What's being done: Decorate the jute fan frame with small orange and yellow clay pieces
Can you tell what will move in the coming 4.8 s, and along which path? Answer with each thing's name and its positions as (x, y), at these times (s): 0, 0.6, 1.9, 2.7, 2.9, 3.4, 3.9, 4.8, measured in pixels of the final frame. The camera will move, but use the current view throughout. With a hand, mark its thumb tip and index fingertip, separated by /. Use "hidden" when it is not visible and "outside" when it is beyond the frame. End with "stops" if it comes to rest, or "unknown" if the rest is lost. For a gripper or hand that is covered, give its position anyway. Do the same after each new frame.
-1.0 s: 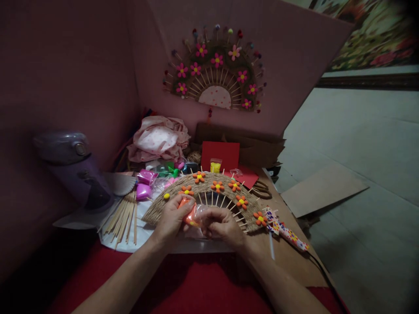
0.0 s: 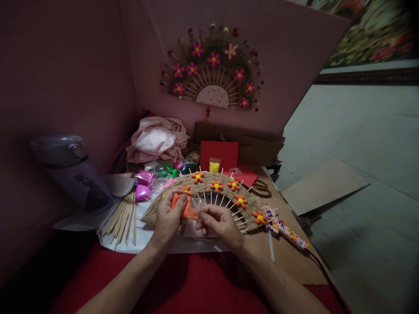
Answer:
right hand: (200, 214)/(196, 216) (192, 225)/(191, 218) (196, 216)/(200, 214) (200, 214)/(201, 214) (201, 215)/(202, 214) (197, 218)/(201, 215) (197, 218)/(203, 217) (203, 216)/(200, 216)

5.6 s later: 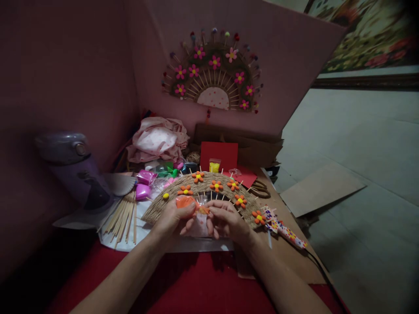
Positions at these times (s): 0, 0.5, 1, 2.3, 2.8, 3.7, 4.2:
plastic bag of orange clay: (188, 204) (187, 206) (187, 205) (177, 200) (178, 201) (179, 201) (187, 204)
left hand: (199, 202)/(195, 212) (195, 199)/(194, 209) (192, 195)/(193, 205) (184, 191)/(186, 198) (184, 191)/(185, 200) (185, 191)/(188, 201) (192, 195)/(192, 202)
right hand: (208, 209)/(202, 213) (212, 202)/(214, 210) (210, 206)/(202, 207) (212, 204)/(205, 199) (217, 198)/(212, 192) (223, 196)/(219, 204) (211, 205)/(206, 206)

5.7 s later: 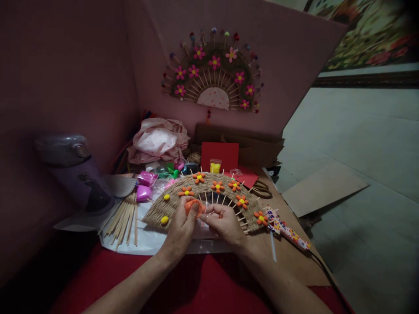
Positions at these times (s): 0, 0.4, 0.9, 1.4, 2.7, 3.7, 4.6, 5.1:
plastic bag of orange clay: (194, 208) (189, 206) (183, 203) (181, 200) hidden hidden hidden hidden
small orange clay piece: hidden hidden hidden hidden (213, 213) (201, 207) (207, 213) (208, 213)
left hand: (198, 202)/(198, 204) (188, 194)/(191, 202) (182, 190)/(183, 203) (182, 189)/(184, 197) (207, 216)/(211, 213) (193, 205)/(198, 204) (200, 214)/(206, 212) (199, 214)/(208, 213)
right hand: (199, 214)/(207, 217) (203, 213)/(207, 215) (212, 214)/(210, 211) (212, 207)/(209, 204) (218, 202)/(207, 203) (230, 199)/(197, 207) (212, 210)/(211, 217) (211, 211)/(208, 216)

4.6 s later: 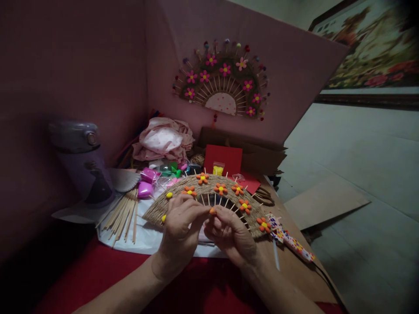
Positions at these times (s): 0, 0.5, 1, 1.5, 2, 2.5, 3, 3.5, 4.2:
small orange clay piece: (213, 211) (214, 211) (209, 207) (212, 210) (212, 212) (214, 214) (217, 225) (215, 215) (204, 205)
left hand: (206, 211)/(212, 210) (204, 212)/(214, 210) (206, 211)/(213, 208) (210, 212)/(212, 212) (210, 216)/(213, 213) (209, 220)/(217, 219) (214, 230)/(227, 222) (215, 212)/(216, 217) (210, 203)/(210, 209)
right hand: (217, 208)/(217, 216) (216, 209)/(213, 215) (214, 209)/(210, 211) (211, 212)/(209, 214) (216, 217)/(208, 213) (216, 218)/(207, 213) (216, 223)/(205, 214) (210, 218)/(205, 208) (211, 216)/(206, 206)

